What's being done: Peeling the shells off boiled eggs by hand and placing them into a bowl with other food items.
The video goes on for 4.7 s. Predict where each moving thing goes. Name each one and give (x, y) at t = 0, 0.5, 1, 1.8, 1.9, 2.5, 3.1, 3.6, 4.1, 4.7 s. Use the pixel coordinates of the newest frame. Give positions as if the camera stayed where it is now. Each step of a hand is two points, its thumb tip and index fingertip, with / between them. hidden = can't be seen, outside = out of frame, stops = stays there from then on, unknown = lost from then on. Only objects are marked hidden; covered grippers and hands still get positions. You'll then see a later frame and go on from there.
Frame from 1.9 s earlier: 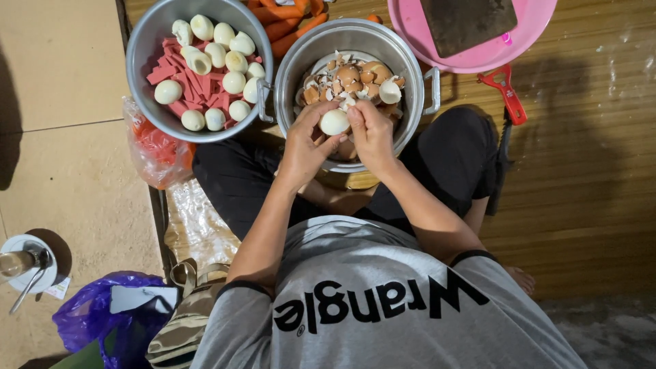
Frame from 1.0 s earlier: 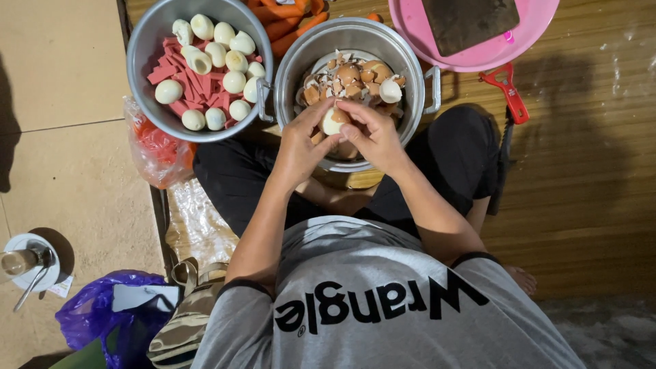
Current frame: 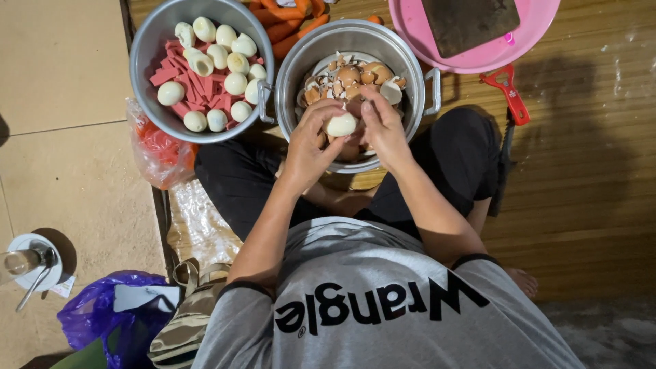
boiled egg: (341, 124) (332, 121) (322, 115) (325, 117) (305, 111) (187, 65) (181, 73) stops
boiled egg: (348, 77) (348, 77) (348, 77) (348, 77) (348, 77) (348, 77) (348, 77) (335, 78) (345, 143) (337, 141)
left hand: (351, 135)/(343, 110) (350, 134)/(335, 100) (328, 122)/(316, 97) (322, 115)/(325, 109) (289, 104)/(319, 114) (193, 59)/(170, 53) (233, 82)/(221, 69) (232, 86)/(227, 74) (231, 90)/(228, 72) (235, 94)/(231, 77)
right hand: (367, 103)/(362, 91) (344, 123)/(340, 108) (361, 108)/(368, 87) (366, 101)/(370, 111) (368, 102)/(378, 119) (375, 101)/(378, 104) (305, 70)/(305, 72) (313, 93)/(313, 63) (318, 158)/(314, 130) (306, 160)/(303, 136)

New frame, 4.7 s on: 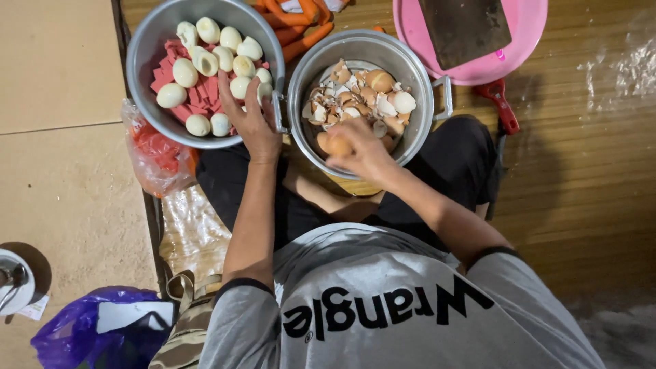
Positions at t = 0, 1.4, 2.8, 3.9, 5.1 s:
boiled egg: (339, 145) (338, 105) (334, 113) stops
left hand: (258, 95)/(255, 77) (372, 123)/(360, 89) (370, 132)/(364, 94) (372, 135)/(360, 97) (376, 139)/(372, 103)
right hand: (328, 164)/(326, 139) (377, 112)/(381, 84) (372, 119)/(367, 96) (369, 117)/(362, 98) (370, 118)/(360, 102)

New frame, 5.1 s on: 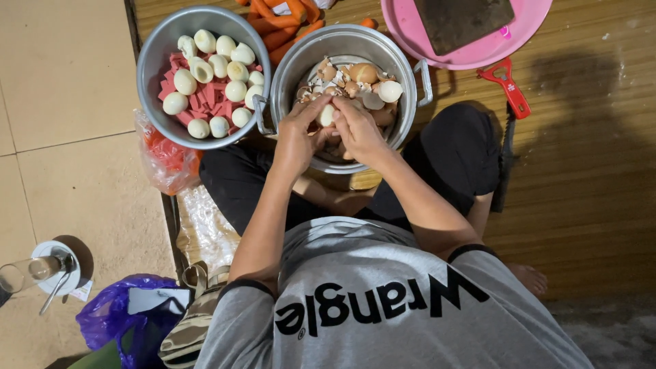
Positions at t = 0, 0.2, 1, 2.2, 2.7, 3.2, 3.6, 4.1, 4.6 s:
boiled egg: (328, 115) (328, 115) (321, 110) (321, 114) (322, 117) (323, 111) (324, 114) (325, 119) (307, 103)
left hand: (343, 132)/(333, 97) (343, 134)/(332, 98) (333, 122)/(316, 90) (332, 126)/(319, 90) (328, 134)/(320, 98) (333, 126)/(323, 88) (337, 126)/(325, 96) (338, 129)/(326, 104) (305, 103)/(301, 92)
right hand: (335, 112)/(325, 97) (337, 112)/(328, 101) (322, 117)/(324, 93) (327, 115)/(322, 95) (347, 94)/(334, 84) (336, 107)/(329, 91) (331, 114)/(326, 100) (335, 105)/(332, 103) (349, 98)/(349, 98)

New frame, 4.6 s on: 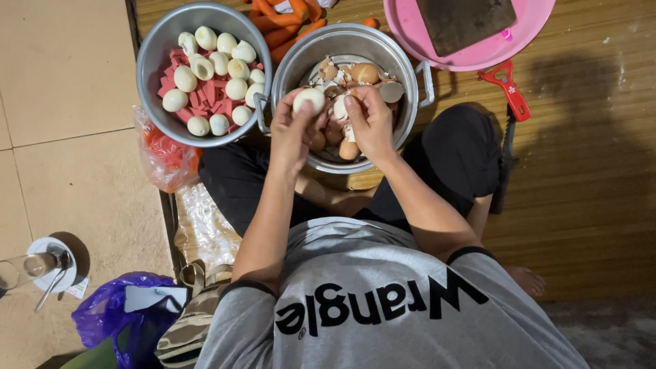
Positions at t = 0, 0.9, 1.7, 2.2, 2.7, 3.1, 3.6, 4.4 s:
boiled egg: (309, 103) (293, 112) (225, 105) stops
boiled egg: (317, 140) (317, 140) (306, 140) (312, 150) (307, 148) (313, 103) (314, 113) (319, 119)
left hand: (307, 102)/(303, 91) (299, 118)/(240, 89) (211, 101)/(173, 86) (234, 109)/(215, 86) (240, 110)/(224, 88) (264, 112)/(242, 92) (324, 126)/(306, 92) (330, 137)/(315, 97)
right hand: (352, 97)/(352, 97) (347, 105)/(341, 92) (306, 139)/(293, 131) (306, 139)/(303, 145) (306, 162)/(312, 141) (320, 104)/(318, 95) (318, 120)/(312, 97) (320, 123)/(317, 100)

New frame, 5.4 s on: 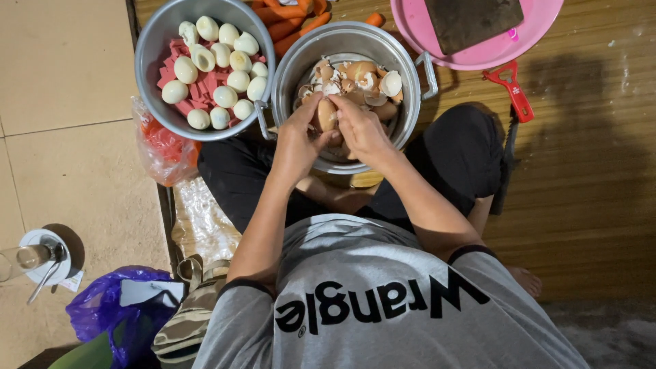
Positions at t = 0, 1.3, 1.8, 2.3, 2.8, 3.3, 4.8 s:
right hand: (341, 116)/(330, 98) (353, 99)/(348, 93) (330, 120)/(327, 99) (333, 113)/(326, 99) (365, 91)/(355, 91) (326, 117)/(327, 90) (338, 112)/(333, 92)

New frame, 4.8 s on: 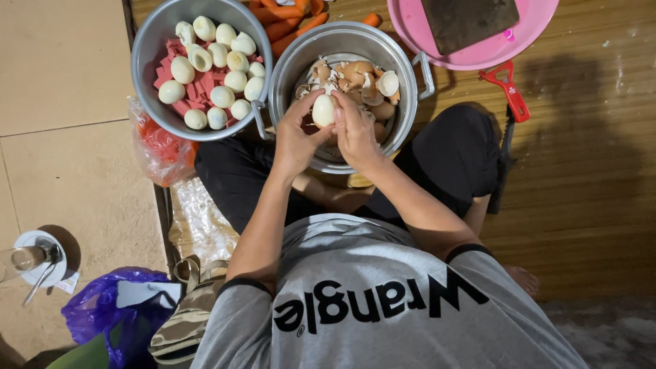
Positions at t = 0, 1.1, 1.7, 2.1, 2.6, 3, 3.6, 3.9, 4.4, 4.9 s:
boiled egg: (324, 111) (321, 118) (328, 112) (324, 111) (319, 121) (319, 124) (319, 122) (320, 122) (284, 108) (282, 100)
left hand: (336, 125)/(321, 88) (324, 130)/(319, 100) (339, 123)/(330, 91) (335, 124)/(322, 98) (309, 126)/(321, 101) (320, 134)/(329, 106) (332, 134)/(322, 103) (330, 130)/(323, 106) (267, 97)/(304, 115) (255, 97)/(301, 100)
right hand: (336, 111)/(331, 91) (349, 95)/(334, 88) (338, 109)/(329, 91) (345, 102)/(332, 90) (346, 102)/(339, 94) (327, 117)/(328, 109) (333, 114)/(329, 110) (320, 123)/(319, 122) (361, 92)/(365, 105) (305, 119)/(304, 113)

